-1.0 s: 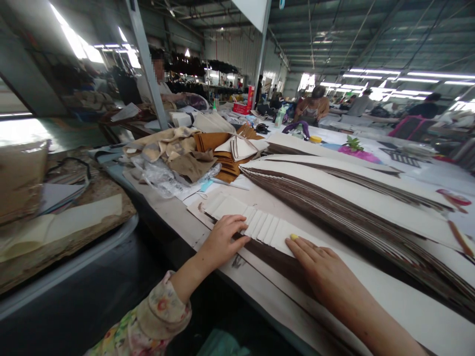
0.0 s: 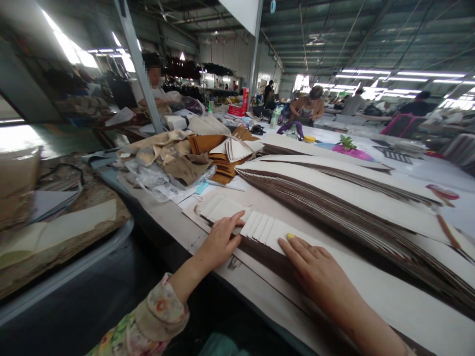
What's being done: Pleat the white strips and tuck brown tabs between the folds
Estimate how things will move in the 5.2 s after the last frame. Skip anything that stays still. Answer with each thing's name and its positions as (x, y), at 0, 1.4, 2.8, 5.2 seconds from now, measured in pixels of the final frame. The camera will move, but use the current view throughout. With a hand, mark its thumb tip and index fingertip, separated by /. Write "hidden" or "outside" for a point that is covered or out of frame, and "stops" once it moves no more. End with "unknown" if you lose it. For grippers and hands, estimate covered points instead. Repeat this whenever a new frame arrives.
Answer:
bunch of long white strips with brown backing: (350, 273) (351, 275) (351, 275) (332, 175)
left hand: (238, 236)/(246, 213) (248, 228)/(248, 229) (239, 227)/(233, 230) (257, 157)/(256, 158)
right hand: (302, 261)/(282, 243) (289, 260)/(284, 241) (297, 262)/(283, 244) (402, 195)/(372, 179)

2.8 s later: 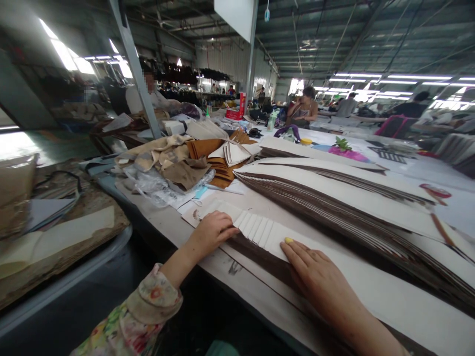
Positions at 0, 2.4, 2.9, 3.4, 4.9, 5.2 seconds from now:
bunch of long white strips with brown backing: (350, 276) (328, 174) (325, 175) (327, 177) (345, 189) (360, 198)
left hand: (238, 231)/(232, 234) (255, 161)/(253, 161) unknown
right hand: (297, 265)/(283, 247) (395, 195)/(366, 181) (394, 197)/(364, 183) (388, 196)/(359, 183) (369, 212)/(375, 191) (308, 284)/(305, 241)

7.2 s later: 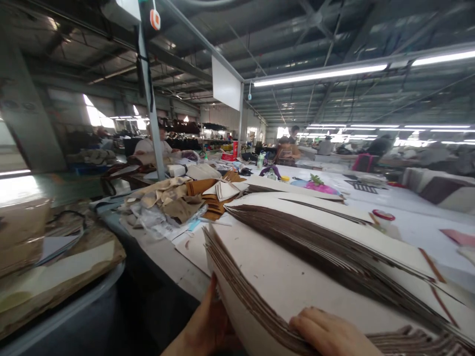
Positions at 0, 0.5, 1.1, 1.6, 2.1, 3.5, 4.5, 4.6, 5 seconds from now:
bunch of long white strips with brown backing: (275, 321) (302, 350) (318, 300) (316, 308) (321, 320) (324, 319) (328, 320) stops
left hand: (217, 273)/(251, 298) (249, 290)/(267, 298) (237, 259)/(235, 255) (246, 265)/(251, 268) (235, 277)/(242, 263) (236, 284)/(249, 273) (242, 281)/(249, 276) (242, 278)/(247, 277) (245, 273)/(248, 271)

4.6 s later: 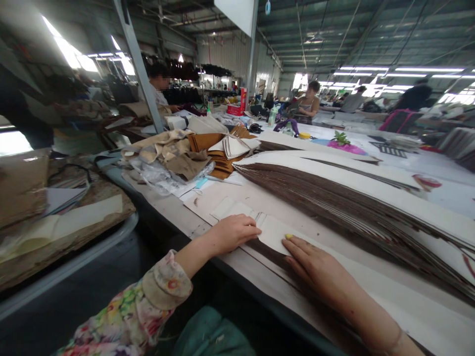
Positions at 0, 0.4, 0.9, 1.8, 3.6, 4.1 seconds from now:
left hand: (256, 237)/(260, 235) (259, 233)/(262, 231) (258, 247)/(261, 223) (253, 245)/(259, 224) (251, 240)/(263, 236) (275, 234)/(274, 232)
right hand: (290, 259)/(283, 243) (305, 260)/(282, 243) (316, 267)/(291, 250) (311, 265)/(288, 249) (304, 260)/(289, 247) (302, 260)/(291, 242)

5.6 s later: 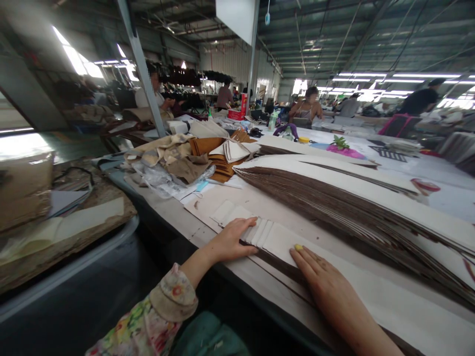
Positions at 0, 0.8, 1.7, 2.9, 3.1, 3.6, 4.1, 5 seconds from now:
bunch of long white strips with brown backing: (349, 285) (353, 287) (348, 284) (350, 283) (349, 284) (338, 276) (334, 273) (333, 274)
left hand: (255, 253)/(259, 220) (261, 244)/(266, 230) (249, 250)/(252, 214) (260, 233)/(259, 230) (249, 234)/(250, 219) (232, 233)/(234, 216) (230, 235)/(234, 216) (228, 225)/(235, 206)
right hand: (315, 273)/(292, 253) (300, 269)/(293, 252) (321, 276)/(296, 255) (296, 266)/(290, 247) (309, 269)/(291, 249) (301, 263)/(281, 245) (290, 254)/(272, 239) (288, 254)/(270, 237)

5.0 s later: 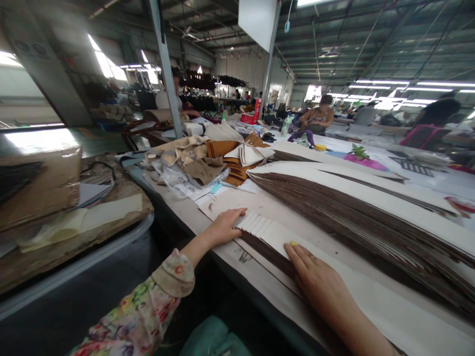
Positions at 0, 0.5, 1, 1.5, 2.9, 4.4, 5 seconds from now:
left hand: (243, 230)/(250, 211) (241, 232)/(249, 208) (241, 234)/(248, 208) (237, 224)/(242, 204) (241, 226)/(246, 216) (245, 229)/(250, 224) (245, 228)/(250, 224)
right hand: (307, 267)/(288, 247) (319, 273)/(295, 251) (312, 267)/(290, 248) (313, 268)/(290, 248) (308, 266)/(290, 247) (330, 282)/(306, 260) (324, 279)/(302, 257)

